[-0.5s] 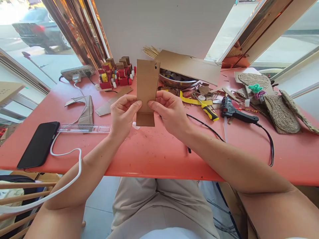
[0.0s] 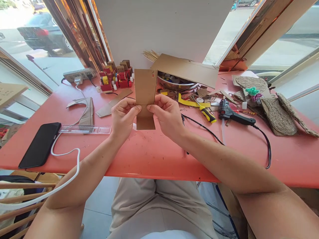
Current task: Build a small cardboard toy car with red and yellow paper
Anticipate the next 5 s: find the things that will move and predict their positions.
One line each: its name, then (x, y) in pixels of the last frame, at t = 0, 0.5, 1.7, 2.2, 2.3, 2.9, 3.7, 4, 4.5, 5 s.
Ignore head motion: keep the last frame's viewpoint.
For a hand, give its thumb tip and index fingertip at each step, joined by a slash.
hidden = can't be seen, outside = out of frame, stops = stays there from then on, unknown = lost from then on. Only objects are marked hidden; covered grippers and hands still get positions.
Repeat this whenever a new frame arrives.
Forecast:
red and brown cardboard strip: (146, 98) (142, 99) (163, 129) (162, 132) (162, 129) (163, 124) (161, 120) (169, 120) (156, 124) (155, 124)
left hand: (140, 105)/(137, 107) (142, 105)/(134, 108) (168, 118)/(158, 125) (167, 119)/(149, 131) (168, 118)/(147, 131) (163, 113)/(157, 129) (160, 114)/(166, 121) (160, 111)/(160, 115) (158, 107)/(155, 112) (156, 107)/(157, 113)
right hand: (146, 107)/(147, 106) (145, 107)/(147, 107) (159, 113)/(158, 122) (154, 117)/(164, 123) (154, 115)/(165, 120) (164, 107)/(168, 122) (165, 103)/(161, 115) (170, 103)/(154, 111) (160, 121)/(150, 111) (161, 117)/(151, 111)

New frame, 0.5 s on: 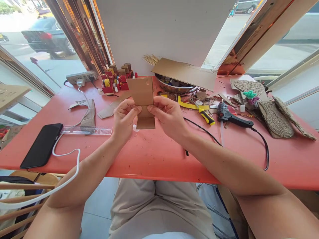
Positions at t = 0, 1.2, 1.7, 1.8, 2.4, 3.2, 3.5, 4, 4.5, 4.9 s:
red and brown cardboard strip: (143, 101) (163, 131) (162, 133) (162, 130) (162, 126) (161, 121) (168, 122) (156, 126) (155, 125) (164, 122)
left hand: (142, 107)/(135, 110) (168, 120)/(158, 127) (167, 121)/(149, 132) (168, 120)/(147, 132) (163, 115)/(157, 131) (160, 116)/(165, 122) (160, 113)/(160, 117) (158, 109)/(155, 114) (156, 109)/(157, 115) (158, 119)/(163, 110)
right hand: (145, 109)/(148, 109) (159, 115)/(158, 123) (154, 119)/(163, 125) (155, 117)/(165, 121) (164, 109)/(168, 123) (165, 105)/(161, 117) (170, 105)/(154, 113) (160, 122)/(150, 113) (161, 118)/(152, 112) (164, 107)/(166, 118)

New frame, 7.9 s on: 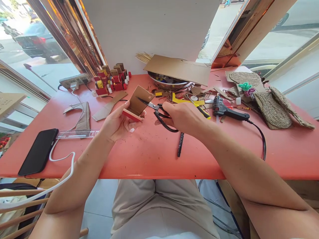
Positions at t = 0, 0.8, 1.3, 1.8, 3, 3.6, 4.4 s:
red and brown cardboard strip: (138, 104) (140, 106) (136, 109) (128, 103) (146, 121) (146, 116) (153, 131)
left hand: (129, 104)/(140, 100) (131, 105)/(141, 103) (131, 103)/(141, 103) (125, 94)/(130, 93) (149, 114)/(154, 123) (147, 116)/(154, 117) (144, 116)/(150, 108)

